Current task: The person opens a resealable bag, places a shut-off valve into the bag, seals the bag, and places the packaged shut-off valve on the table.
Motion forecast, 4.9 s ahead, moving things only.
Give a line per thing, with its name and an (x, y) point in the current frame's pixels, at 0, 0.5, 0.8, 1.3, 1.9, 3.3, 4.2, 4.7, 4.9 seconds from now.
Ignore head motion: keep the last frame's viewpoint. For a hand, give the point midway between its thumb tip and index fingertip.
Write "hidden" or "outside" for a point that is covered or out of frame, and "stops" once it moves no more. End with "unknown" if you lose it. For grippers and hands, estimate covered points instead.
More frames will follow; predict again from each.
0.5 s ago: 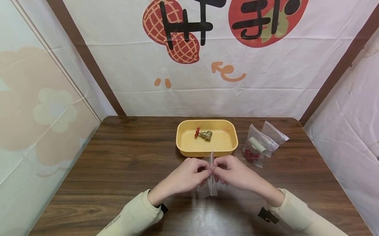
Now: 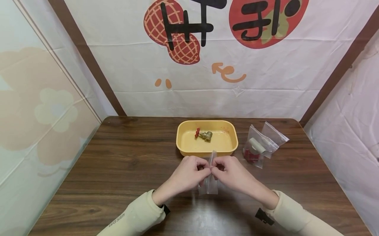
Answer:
clear resealable plastic bag: (210, 179) (210, 179) (209, 180) (208, 181) (209, 178) (209, 181) (203, 184) (206, 179) (206, 179)
left hand: (201, 173) (201, 175) (200, 176) (198, 176) (197, 168) (195, 172) (194, 167) (196, 164) (201, 161)
right hand: (204, 171) (204, 174) (205, 176) (204, 174) (209, 172) (216, 170) (204, 172) (208, 173) (205, 175)

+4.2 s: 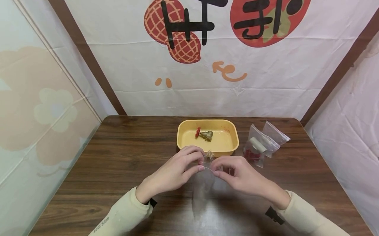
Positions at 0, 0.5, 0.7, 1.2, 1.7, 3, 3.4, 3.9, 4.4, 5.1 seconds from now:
clear resealable plastic bag: (204, 184) (207, 179) (207, 179) (203, 179) (204, 178) (202, 174) stops
left hand: (195, 167) (197, 164) (202, 160) (207, 171) (206, 172) (202, 166) stops
right hand: (205, 172) (209, 173) (206, 175) (206, 177) (206, 177) (206, 124) (209, 124) (200, 134) (204, 137) (205, 141)

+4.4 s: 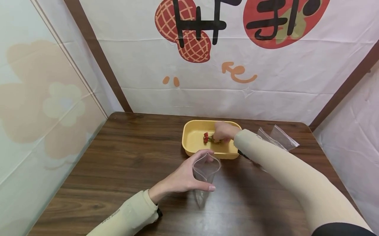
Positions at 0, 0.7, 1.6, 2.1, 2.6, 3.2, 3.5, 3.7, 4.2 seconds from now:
clear resealable plastic bag: (205, 176) (208, 177) (208, 176) (209, 175) (211, 174) (212, 173) stops
brass shut-off valve with red handwheel: (211, 138) (213, 142) (212, 142) (213, 141) (215, 140) (216, 138) (218, 137) (221, 136) (226, 136)
left hand: (207, 168) (209, 170) (208, 168) (209, 167) (212, 165) (213, 163) stops
right hand: (210, 138) (211, 142) (209, 143) (207, 140) (210, 136) (210, 134) (212, 133) (214, 132) (218, 131)

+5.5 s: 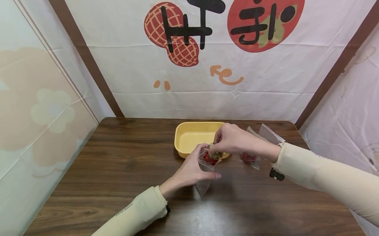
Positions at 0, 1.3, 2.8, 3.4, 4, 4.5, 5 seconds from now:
clear resealable plastic bag: (205, 170) (205, 171) (203, 182) (199, 185) (198, 175) (200, 169) (202, 169)
brass shut-off valve with red handwheel: (212, 156) (204, 158) (203, 184) (198, 186) (197, 177) (199, 178) (201, 178)
left hand: (208, 160) (208, 157) (205, 162) (201, 162) (195, 157) (189, 166) (189, 169)
right hand: (207, 152) (204, 155) (201, 163) (199, 163) (199, 169) (205, 163) (206, 161)

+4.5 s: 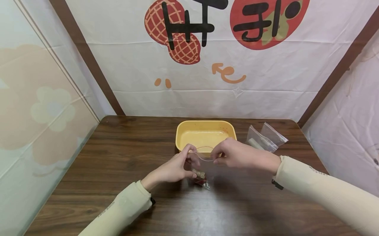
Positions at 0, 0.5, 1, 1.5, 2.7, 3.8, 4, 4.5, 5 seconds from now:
right hand: (207, 163) (208, 161) (207, 155) (202, 155) (189, 156) (195, 155) (196, 155) (200, 156) (202, 155)

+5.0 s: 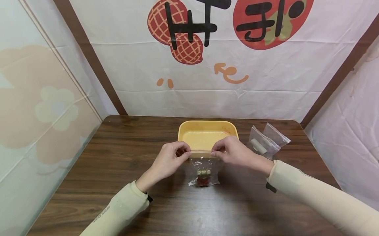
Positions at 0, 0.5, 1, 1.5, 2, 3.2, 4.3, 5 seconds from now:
clear resealable plastic bag: (204, 168) (205, 168) (205, 168) (205, 168) (204, 168) (210, 168) (241, 162) (249, 156)
brass shut-off valve with red handwheel: (203, 178) (204, 177) (204, 177) (203, 177) (203, 176) (208, 177) (236, 167) (245, 162)
right hand: (204, 155) (209, 154) (212, 153) (213, 154) (197, 153) (208, 160) (237, 155) (244, 147)

